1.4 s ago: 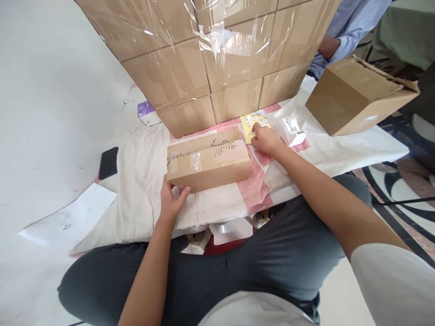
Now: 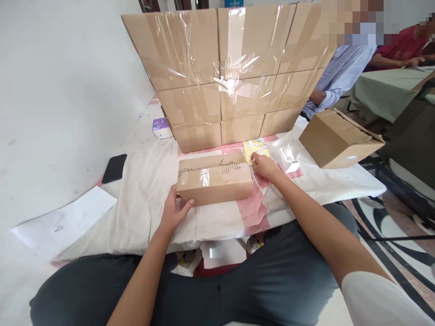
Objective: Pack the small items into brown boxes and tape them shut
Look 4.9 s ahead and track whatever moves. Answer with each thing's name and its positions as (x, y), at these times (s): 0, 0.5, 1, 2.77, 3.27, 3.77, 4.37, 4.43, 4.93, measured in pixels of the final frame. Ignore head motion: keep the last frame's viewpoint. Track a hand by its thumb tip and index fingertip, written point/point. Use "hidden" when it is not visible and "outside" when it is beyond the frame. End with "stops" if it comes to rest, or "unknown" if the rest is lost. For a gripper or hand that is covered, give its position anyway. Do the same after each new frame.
long taped brown cardboard box: (214, 179) (214, 180) (208, 178) (203, 178) hidden hidden (206, 178) stops
right hand: (257, 163)/(252, 160) (257, 164)/(251, 163) (259, 164)/(253, 161) (249, 170)/(246, 170) (257, 158)/(251, 155) (261, 157)/(256, 155) (263, 155)/(259, 152) stops

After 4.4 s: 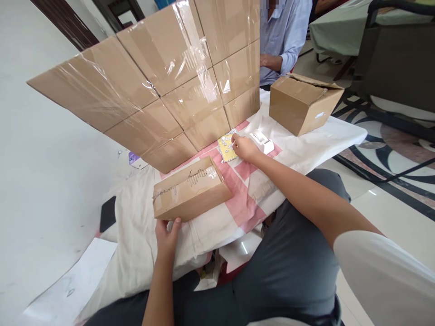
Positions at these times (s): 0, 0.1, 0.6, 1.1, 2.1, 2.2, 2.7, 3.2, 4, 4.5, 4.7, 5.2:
left hand: (178, 218)/(170, 213) (178, 217)/(170, 213) (178, 217)/(170, 213) (179, 218)/(170, 213) (177, 218)/(168, 210) (177, 218)/(168, 210) (177, 218)/(167, 209) (178, 219)/(168, 209) (179, 214)/(171, 208) (180, 214)/(173, 209) (181, 213)/(175, 209) (180, 213)/(175, 204)
right hand: (237, 147)/(232, 144) (237, 146)/(232, 144) (237, 146)/(229, 145) (237, 148)/(229, 149) (226, 174)/(221, 173) (226, 174)/(221, 174) (228, 178)/(219, 172) (231, 182)/(219, 172) (227, 196)/(218, 175) (226, 187)/(224, 175) (224, 190)/(222, 177) (226, 187)/(225, 174)

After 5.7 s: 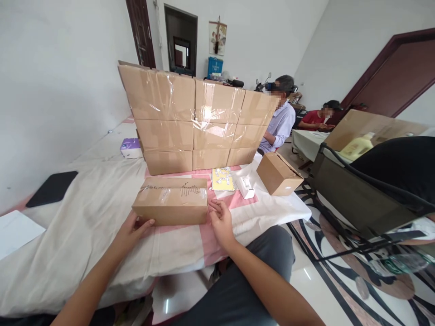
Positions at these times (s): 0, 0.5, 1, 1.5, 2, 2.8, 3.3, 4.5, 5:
long taped brown cardboard box: (171, 202) (177, 203) (193, 210) (323, 222) (306, 211) (293, 193) (289, 193) (292, 191) (294, 187)
left hand: (153, 218)/(150, 209) (154, 216)/(156, 206) (158, 221)/(163, 208) (160, 225)/(168, 213) (159, 228)/(166, 217) (158, 229)/(166, 220) (154, 230)/(161, 221) (153, 230)/(158, 221) (146, 230)/(152, 220)
right hand: (209, 212)/(211, 203) (209, 212)/(218, 188) (211, 227)/(230, 190) (324, 254)/(386, 260) (306, 231)/(348, 229) (289, 208)/(323, 201) (278, 203)/(301, 191) (277, 165)/(293, 155) (278, 169)/(290, 158)

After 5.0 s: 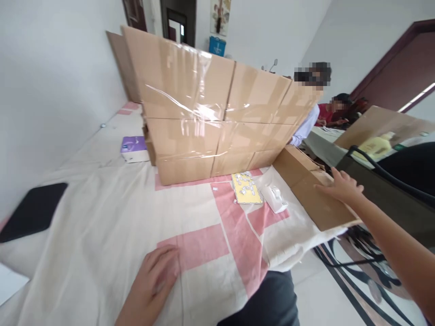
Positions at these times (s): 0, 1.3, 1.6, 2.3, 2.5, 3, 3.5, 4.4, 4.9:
brown cardboard box with notched flaps: (150, 145) (117, 127) outside (195, 248) (205, 243) (205, 243) (205, 243) (205, 243) (204, 252)
purple tissue pack: (135, 149) (100, 153) outside outside outside hidden (230, 241) (193, 255) (189, 254)
left hand: (169, 270)/(174, 253) (105, 144)/(115, 153) (42, 153)/(50, 145) unknown
right hand: (313, 180)/(328, 167) (104, 147)/(114, 144) (58, 154)/(48, 147) (267, 280)/(254, 287) (269, 316)/outside unknown

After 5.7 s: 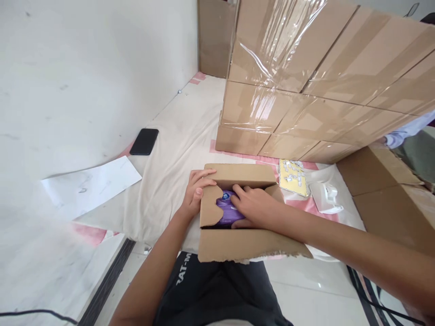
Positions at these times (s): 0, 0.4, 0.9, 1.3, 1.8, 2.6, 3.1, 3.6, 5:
brown cardboard box with notched flaps: (245, 216) (246, 201) (241, 204) (241, 205) (251, 196) stops
purple tissue pack: (230, 208) (239, 207) hidden hidden hidden hidden hidden hidden hidden
left hand: (200, 187)/(215, 186) (200, 190)/(204, 175) (201, 188)/(207, 190) (209, 193)/(208, 189) (249, 193)/(236, 180) (259, 197)/(259, 175) (260, 196)/(257, 181) stops
right hand: (232, 224)/(235, 201) (299, 198)/(277, 195) (278, 211)/(285, 188) (275, 212)/(281, 191) (286, 209)/(289, 193) (334, 197)/(336, 204) (329, 197)/(335, 202) (327, 195)/(332, 201) (330, 200)/(336, 209)

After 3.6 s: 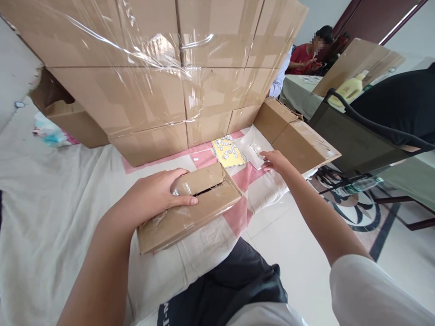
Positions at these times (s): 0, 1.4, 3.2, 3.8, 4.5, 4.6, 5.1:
brown cardboard box with notched flaps: (190, 206) (191, 207) (185, 208) (187, 204) (193, 200) (192, 199) (194, 194)
left hand: (197, 198)/(190, 180) (197, 196)/(190, 181) (197, 186)/(189, 178) (195, 190)/(189, 177) (207, 228)/(208, 180) (209, 222)/(208, 179) (204, 204)/(197, 200)
right hand: (256, 154)/(261, 156) (259, 156)/(265, 161) (273, 151)/(272, 167) (290, 149)/(274, 175) (287, 153)/(257, 193) (275, 159)/(247, 192) (214, 231)/(203, 221)

